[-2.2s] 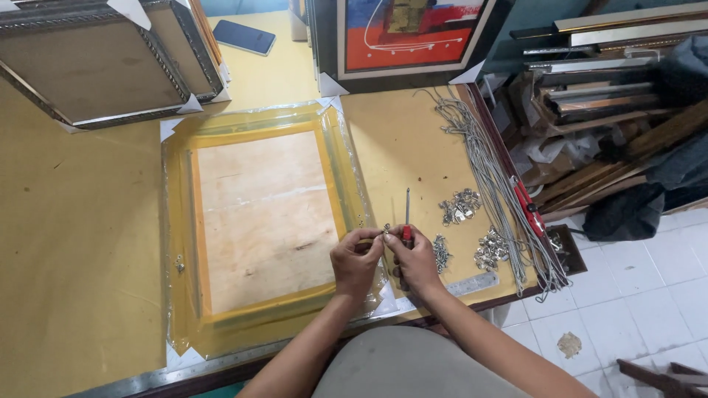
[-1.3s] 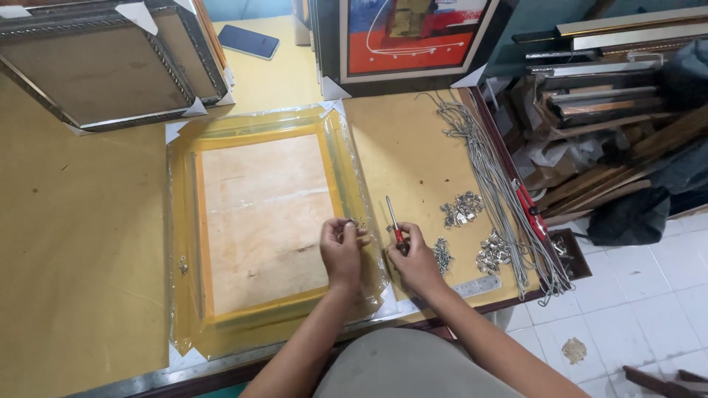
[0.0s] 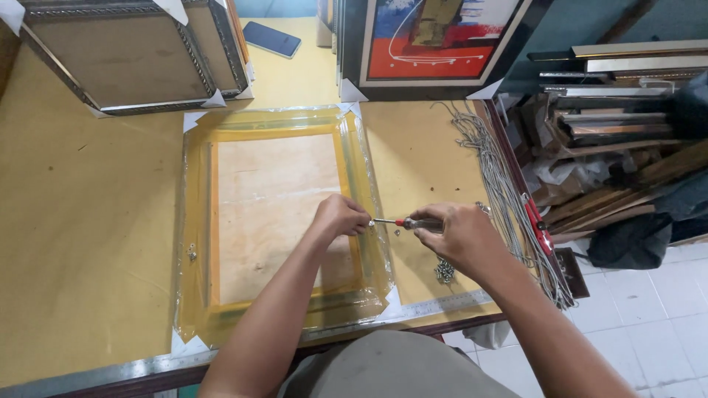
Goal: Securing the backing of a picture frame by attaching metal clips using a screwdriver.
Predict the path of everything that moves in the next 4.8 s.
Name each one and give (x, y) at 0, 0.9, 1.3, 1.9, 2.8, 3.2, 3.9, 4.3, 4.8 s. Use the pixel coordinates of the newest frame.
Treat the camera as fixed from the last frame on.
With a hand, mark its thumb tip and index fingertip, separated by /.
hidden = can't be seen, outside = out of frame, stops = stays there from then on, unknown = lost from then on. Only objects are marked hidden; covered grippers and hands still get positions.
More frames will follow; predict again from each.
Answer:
screwdriver with red and clear handle: (405, 223) (392, 215) (389, 211) (381, 212) (389, 212) (389, 209) (385, 212) (389, 210) (390, 209)
right hand: (418, 238)/(412, 223) (407, 215)/(396, 211) (405, 209)/(390, 206) (379, 212)/(396, 204) (413, 207)/(396, 221) (416, 197)/(398, 216) (391, 207)/(408, 202) (398, 208)/(392, 210) (409, 209)/(393, 204)

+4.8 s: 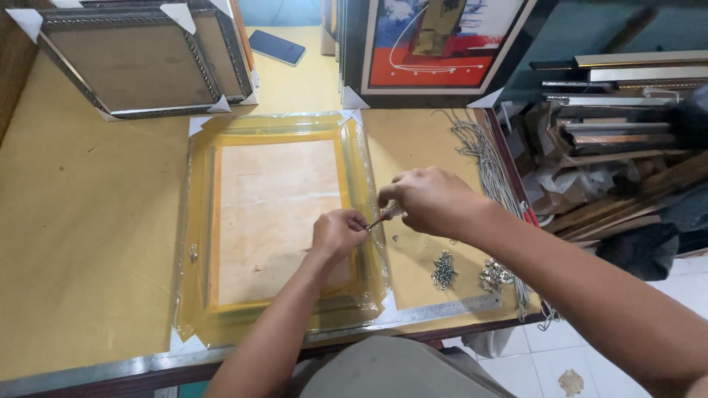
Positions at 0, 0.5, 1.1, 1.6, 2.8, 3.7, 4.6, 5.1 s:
right hand: (407, 216)/(392, 210) (377, 210)/(401, 197) (388, 214)/(395, 197) (381, 203)/(394, 203) (389, 191)/(406, 205) (401, 211)/(387, 214) (395, 208)/(387, 189) (385, 200)/(398, 199)

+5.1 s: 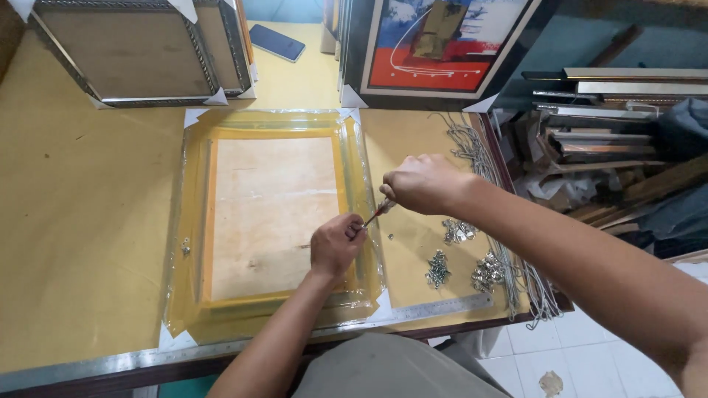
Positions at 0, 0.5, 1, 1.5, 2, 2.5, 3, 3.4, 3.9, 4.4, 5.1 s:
right hand: (386, 194)/(398, 194) (387, 195)/(393, 202) (380, 201)/(381, 207) (394, 206)/(388, 208) (396, 199)/(384, 212) (391, 211)/(365, 183) (379, 191)/(393, 180) (372, 196)/(379, 207) (392, 204)/(378, 213) (397, 207)/(386, 212) (393, 207)/(376, 218)

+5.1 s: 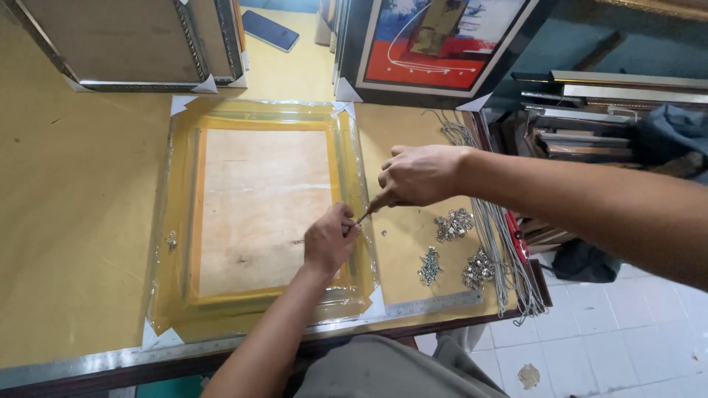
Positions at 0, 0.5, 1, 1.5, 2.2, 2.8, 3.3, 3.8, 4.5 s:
screwdriver with red and clear handle: (371, 209) (375, 203) (380, 201) (374, 203) (370, 203) (377, 201) (375, 200) (399, 207) (394, 217)
left hand: (356, 230)/(349, 216) (360, 233)/(353, 214) (361, 230)/(352, 213) (362, 235)/(354, 216) (360, 231)/(353, 211) (360, 231)/(353, 208) (360, 229)/(354, 207) (362, 227)/(358, 204) (356, 223)/(360, 222)
right hand: (390, 201)/(373, 212) (404, 194)/(379, 199) (379, 192)/(382, 188) (378, 191)/(374, 196) (373, 195)/(374, 196) (379, 192)/(379, 200) (376, 197)/(367, 205) (427, 202)/(422, 216) (384, 257)/(383, 226)

